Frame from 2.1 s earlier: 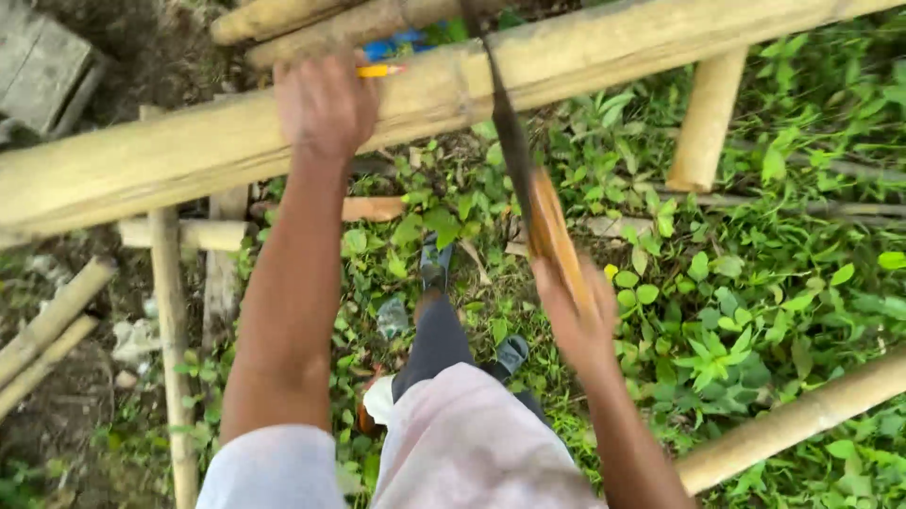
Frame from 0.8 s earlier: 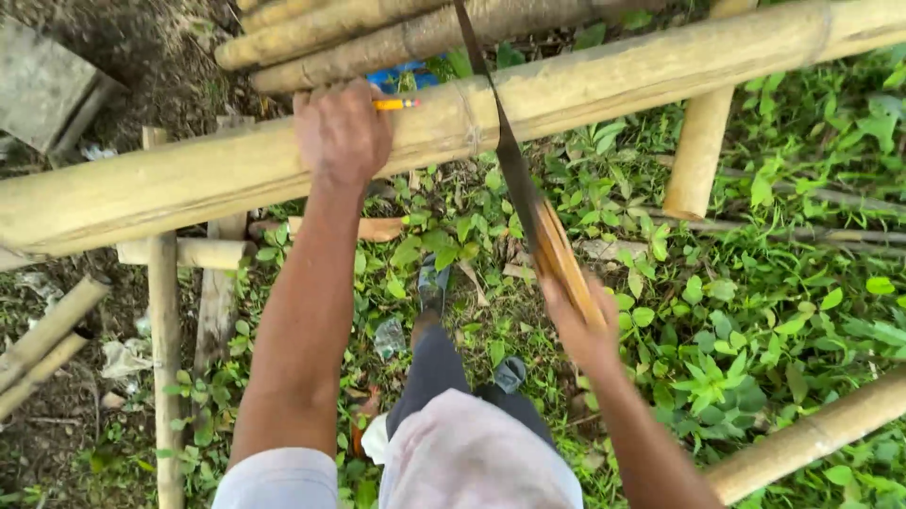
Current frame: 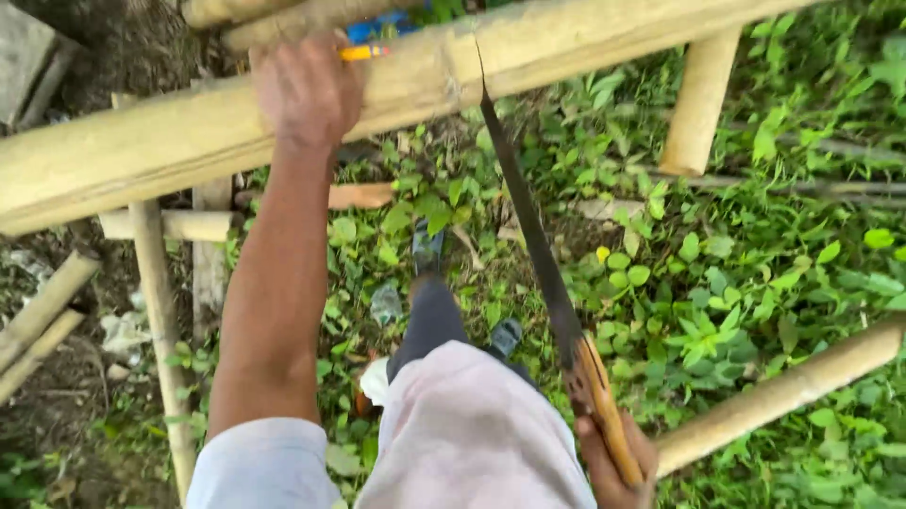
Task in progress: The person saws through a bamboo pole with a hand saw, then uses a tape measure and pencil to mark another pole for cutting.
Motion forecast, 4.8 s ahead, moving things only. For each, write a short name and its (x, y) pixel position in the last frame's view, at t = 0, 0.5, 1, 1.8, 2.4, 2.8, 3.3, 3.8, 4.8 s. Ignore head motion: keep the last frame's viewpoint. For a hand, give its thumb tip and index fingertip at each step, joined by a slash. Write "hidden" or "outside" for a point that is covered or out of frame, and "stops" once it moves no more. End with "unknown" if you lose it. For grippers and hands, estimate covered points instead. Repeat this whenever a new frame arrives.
hand saw with wooden handle: (558, 304) (573, 292) (533, 56) (511, 47) (523, 134) (537, 86) (496, 102) (542, 105) (553, 131)
yellow pencil: (358, 52) (361, 13) (214, 160) (102, 176) (96, 187) (130, 190) (114, 243) (156, 197) (148, 183)
thick bamboo pole section: (212, 131) (213, 102) (204, 112) (199, 102) (204, 105) (233, 122) (228, 165) (248, 134) (245, 116)
left hand: (344, 54)/(327, 33) (351, 13)/outside (225, 132)/(230, 132) (72, 119)/(101, 107) (70, 133)/(119, 128) (105, 150)/(139, 143) (83, 206)/(116, 192) (128, 160)/(165, 148) (114, 135)/(147, 138)
right hand: (573, 398)/(580, 381) (590, 367)/(592, 344) (545, 154)/(549, 154) (521, 169)/(526, 176) (543, 269)/(550, 264) (539, 211)/(546, 219) (517, 223)/(520, 227) (543, 226)/(544, 230) (556, 243)/(563, 245)

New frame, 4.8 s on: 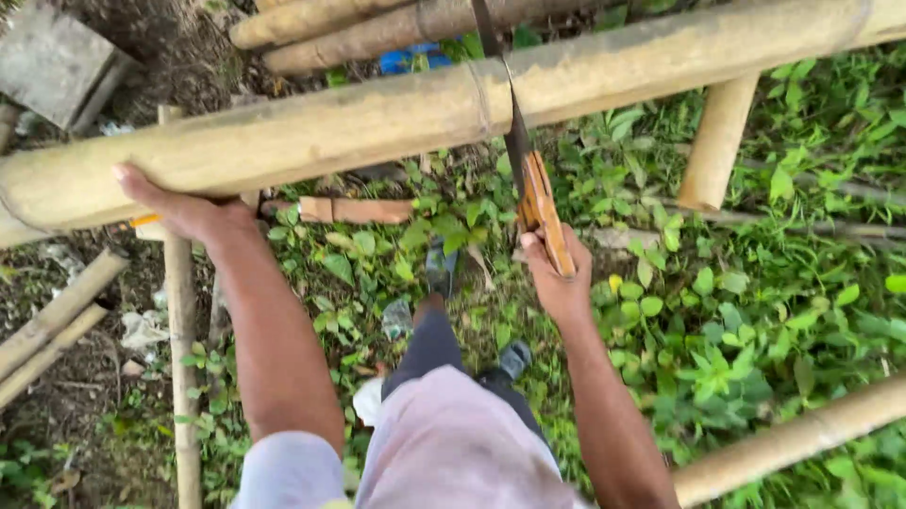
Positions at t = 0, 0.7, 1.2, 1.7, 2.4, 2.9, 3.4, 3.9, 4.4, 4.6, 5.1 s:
hand saw with wooden handle: (518, 144) (570, 303) (572, 303) (578, 300) (512, 132) (519, 145) (520, 117) (515, 113) (518, 119) (539, 222) (545, 239)
yellow pencil: (146, 221) (140, 234) (137, 251) (143, 243) (143, 247) (147, 245) (149, 226) (158, 234) (165, 242) (159, 248) (173, 253)
thick bamboo pole section: (234, 153) (229, 161) (226, 174) (238, 161) (226, 175) (231, 169) (235, 155) (234, 163) (233, 169) (228, 175) (224, 189)
left hand: (113, 179)/(144, 180) (112, 189)/(146, 188) (108, 205)/(142, 208) (112, 198)/(145, 200) (109, 202)/(146, 206) (112, 203)/(144, 199) (115, 187)/(144, 175) (124, 191)/(160, 183) (128, 208)/(162, 191) (126, 213)/(160, 196) (147, 220)/(182, 205)
right hand: (531, 248)/(538, 249) (589, 404)/(598, 370) (588, 386)/(596, 361) (596, 386)/(600, 378) (532, 241)/(539, 243) (542, 259)/(551, 261) (537, 220)/(548, 221) (534, 225)/(542, 226) (537, 231)/(545, 227) (560, 324)/(569, 298) (574, 338)/(584, 315)

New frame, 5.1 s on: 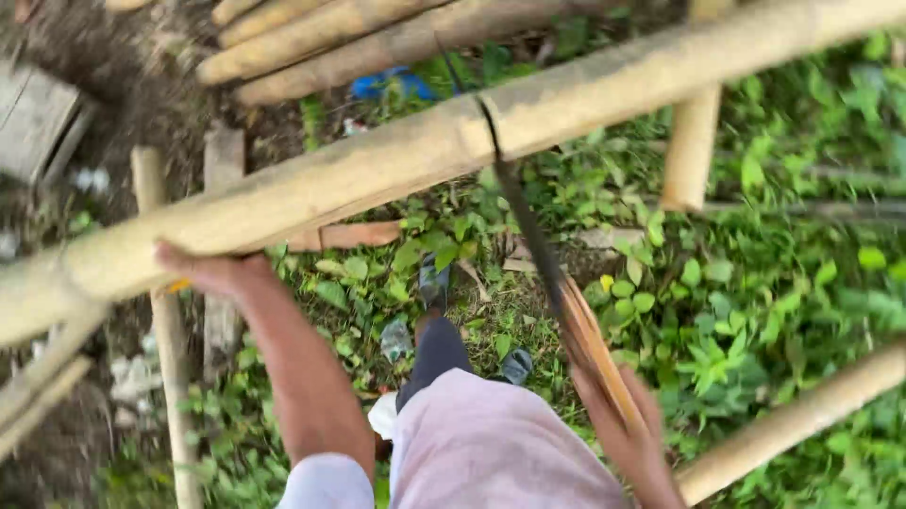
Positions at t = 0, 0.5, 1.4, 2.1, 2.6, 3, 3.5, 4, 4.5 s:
hand saw with wooden handle: (546, 269) (534, 252) (520, 267) (563, 297) (488, 244) (481, 250) (357, 108) (463, 175) (840, 153)
yellow pencil: (176, 286) (178, 282) (186, 353) (307, 388) (304, 332) (209, 237) (69, 98) (274, 106) (479, 114)
thick bamboo pole section: (226, 221) (232, 223) (210, 290) (367, 317) (376, 311) (351, 249) (260, 115) (104, 41) (104, 41)
left hand: (150, 255)/(184, 237) (157, 244)/(186, 232) (153, 313)/(182, 292) (292, 371)/(307, 343) (299, 311)/(320, 300) (279, 244)/(302, 215) (78, 94)/(110, 95) (285, 268)/(285, 263) (487, 111)/(481, 121)
right hand: (577, 368)/(586, 344) (551, 338)/(560, 326) (547, 335)/(552, 321) (603, 334)/(609, 335) (551, 292)/(546, 285) (516, 297)/(515, 278) (396, 177)/(403, 172) (498, 266)/(513, 263) (795, 350)/(777, 360)

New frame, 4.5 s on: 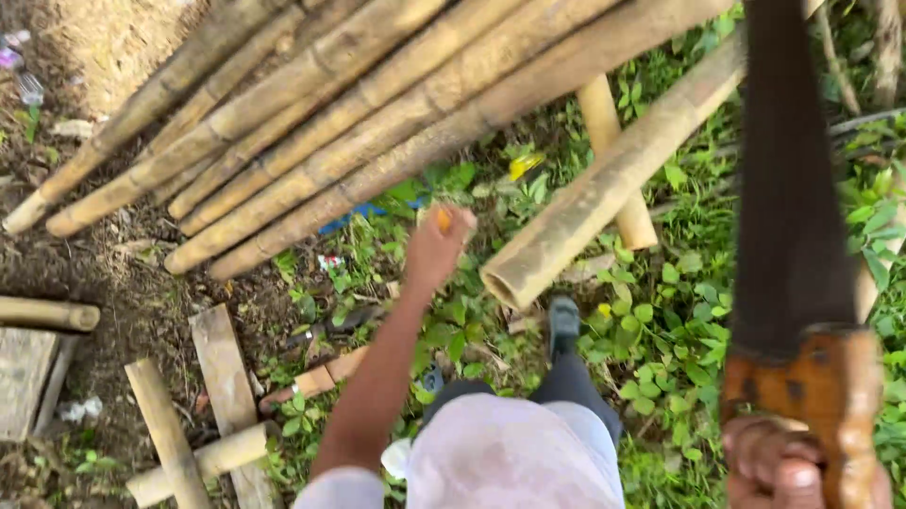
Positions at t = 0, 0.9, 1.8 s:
hand saw with wooden handle: (793, 254) (489, 275) (291, 309)
yellow pencil: (443, 219) (425, 356) (342, 367)
left hand: (452, 217)/(446, 223) (432, 348)/(436, 365) (359, 355)/(358, 353)
right hand: (806, 451)/(787, 452) (506, 336)/(510, 315) (398, 200)/(395, 190)

